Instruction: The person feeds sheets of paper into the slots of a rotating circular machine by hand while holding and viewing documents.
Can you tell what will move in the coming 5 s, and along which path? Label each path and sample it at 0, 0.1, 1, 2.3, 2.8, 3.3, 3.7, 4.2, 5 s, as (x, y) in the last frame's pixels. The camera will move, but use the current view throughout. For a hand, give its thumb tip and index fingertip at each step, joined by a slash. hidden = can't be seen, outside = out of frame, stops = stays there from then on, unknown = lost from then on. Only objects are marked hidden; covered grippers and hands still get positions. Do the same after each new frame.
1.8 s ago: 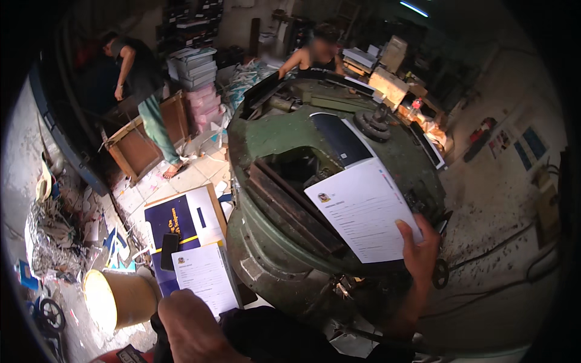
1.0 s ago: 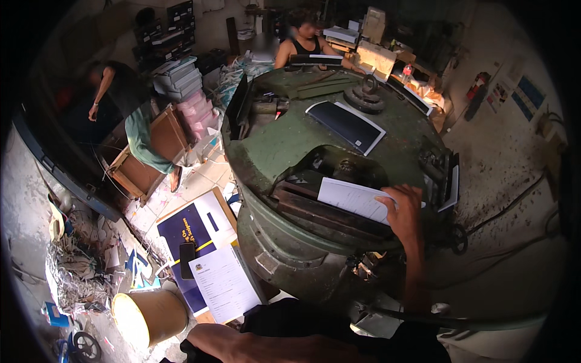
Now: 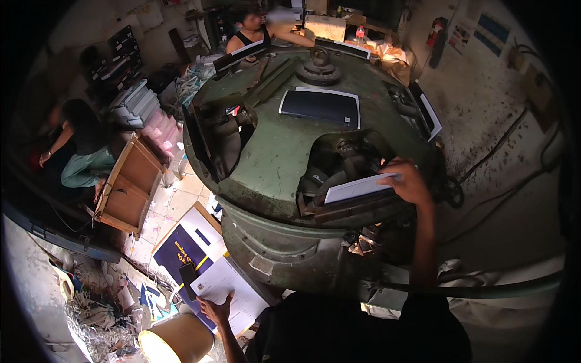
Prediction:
white printed paper bundle: (361, 188) (359, 189) (381, 194) (441, 138) stops
white printed paper bundle: (227, 290) (227, 290) (229, 271) (340, 173) (330, 184) (332, 182) (343, 184) (354, 188) (379, 192)
left hand: (233, 294)/(194, 298) (234, 295)/(197, 298) (183, 280)/(193, 278) (232, 294)/(206, 304) (230, 293)/(209, 303) (230, 295)/(209, 303) (229, 294)/(208, 302) (229, 295)/(207, 302) (197, 301)/(204, 303)
right hand: (382, 181)/(382, 173) (382, 184)/(382, 174) (381, 192)/(379, 175) (372, 171)/(383, 172) (348, 181)/(356, 180) (352, 180)/(355, 178) (358, 183)/(358, 175) (372, 182)/(373, 173) (391, 185)/(387, 175)

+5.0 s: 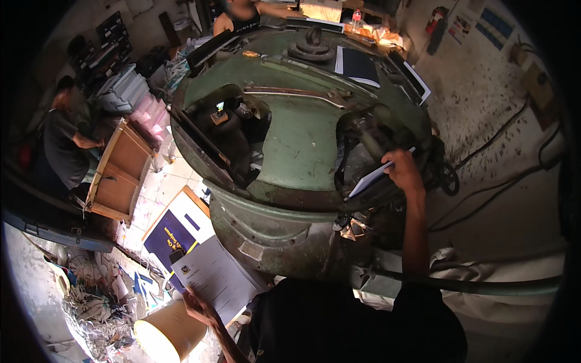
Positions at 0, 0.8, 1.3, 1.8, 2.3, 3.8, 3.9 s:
white printed paper bundle: (374, 176) (430, 134) stops
white printed paper bundle: (215, 280) (288, 196) (342, 154) (338, 158) (326, 164) (362, 180) (364, 180)
left hand: (187, 289)/(194, 291) (255, 242)/(254, 230) (225, 286)/(193, 294) (225, 284)/(198, 289) (228, 281)/(202, 285) (218, 287)/(192, 290) (209, 288)/(196, 290)
right hand: (386, 169)/(382, 159) (323, 185)/(325, 180) (374, 150)/(380, 147) (364, 153)/(369, 148) (357, 153)/(359, 146) (386, 171)/(387, 160) (386, 172)/(386, 162)

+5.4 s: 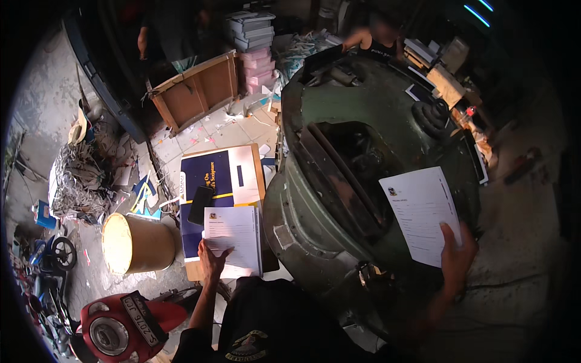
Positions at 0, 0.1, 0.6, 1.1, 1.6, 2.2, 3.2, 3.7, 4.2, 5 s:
white printed paper bundle: (422, 214) (420, 214) (403, 214) (402, 216) (405, 226) (413, 240) (492, 227) stops
white printed paper bundle: (231, 240) (231, 240) (231, 240) (231, 240) (231, 240) (233, 238) (350, 227) (408, 222) (435, 217) (407, 210)
left hand: (233, 250)/(205, 237) (234, 250)/(209, 237) (233, 250)/(210, 240) (233, 251)/(208, 238) (231, 250)/(205, 238) (231, 249)/(206, 237) (302, 224)/(311, 230) (242, 238)/(210, 226) (244, 250)/(211, 235) (242, 250)/(210, 231)
right hand: (448, 226)/(451, 230) (446, 225)/(450, 228) (423, 224)/(429, 226) (416, 228)/(421, 226) (414, 236)/(421, 231) (427, 248)/(434, 241) (390, 270)/(378, 230) (438, 237)/(441, 233) (456, 233)/(463, 232) (428, 224)/(434, 219)

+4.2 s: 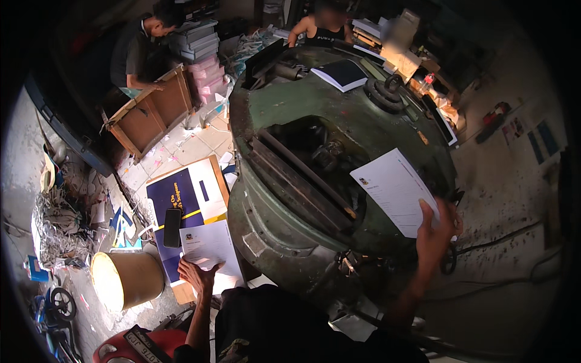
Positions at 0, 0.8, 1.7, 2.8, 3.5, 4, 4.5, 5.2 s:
white printed paper bundle: (396, 191) (362, 192) (373, 211) (396, 230) (458, 188) stops
white printed paper bundle: (211, 256) (211, 256) (211, 256) (203, 249) (338, 223) (394, 194) (376, 192) (367, 196)
left hand: (219, 264)/(184, 257) (217, 264)/(183, 254) (218, 262)/(184, 252) (184, 253)/(186, 251) (255, 245)/(239, 227) (216, 265)/(186, 255) stops
right hand: (423, 204)/(431, 200) (391, 200)/(396, 194) (395, 216)/(401, 208) (400, 217)/(401, 209) (381, 228)/(382, 224) (428, 203)/(433, 194) (410, 199)/(414, 189) (392, 202)/(395, 195)

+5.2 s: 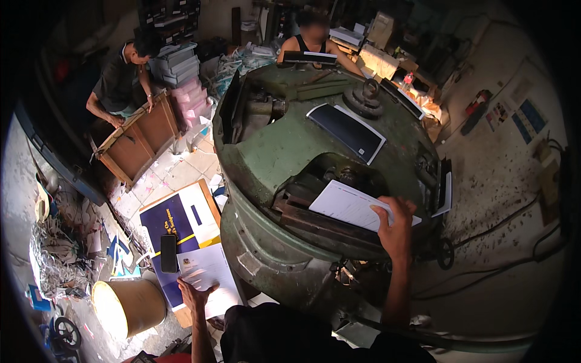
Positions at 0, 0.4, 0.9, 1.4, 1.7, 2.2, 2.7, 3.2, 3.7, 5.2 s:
white printed paper bundle: (352, 206) (354, 214) (374, 222) (374, 231) (441, 152) stops
white printed paper bundle: (209, 278) (209, 278) (209, 278) (205, 279) (187, 253) (289, 246) (356, 198) (356, 193) (350, 194) (373, 221)
left hand: (217, 287)/(182, 278) (216, 285)/(183, 277) (216, 286)/(182, 276) (177, 277)/(182, 283) (153, 264)/(168, 261) (240, 252)/(258, 254) (213, 286)/(174, 282) (213, 286)/(183, 281) (207, 287)/(177, 276) (205, 286)/(178, 277)
right hand: (379, 208)/(381, 201) (381, 210)/(382, 204) (401, 217)/(402, 211) (391, 228)/(391, 220) (365, 226)/(367, 212) (327, 240)/(321, 227) (396, 199)/(397, 190) (395, 197)/(396, 187) (380, 198)/(379, 188) (379, 225)/(394, 216)

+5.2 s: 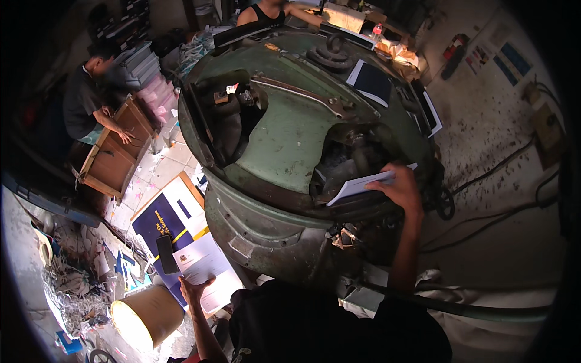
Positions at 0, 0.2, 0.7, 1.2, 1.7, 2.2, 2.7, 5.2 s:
white printed paper bundle: (363, 185) (365, 188) (400, 189) stops
white printed paper bundle: (208, 270) (206, 272) (211, 241) (301, 192) (334, 169) (338, 167) (331, 172) (403, 190)
white printed paper bundle: hidden hidden hidden (210, 271) (210, 271) (210, 271) (210, 271) (285, 212)
left hand: (212, 279)/(185, 277) (185, 273)/(187, 282) (177, 258)/(187, 254) (246, 256)/(228, 236) (223, 275)/(188, 282) (217, 276)/(186, 281) (216, 277)/(185, 279) (231, 243)/(242, 234)
right hand: (371, 187)/(385, 174) (373, 189)/(380, 178) (323, 203)/(321, 181) (338, 189)/(329, 182) (362, 174)/(362, 168) (369, 170)/(375, 171) (364, 173)/(368, 170) (317, 214)/(313, 207)

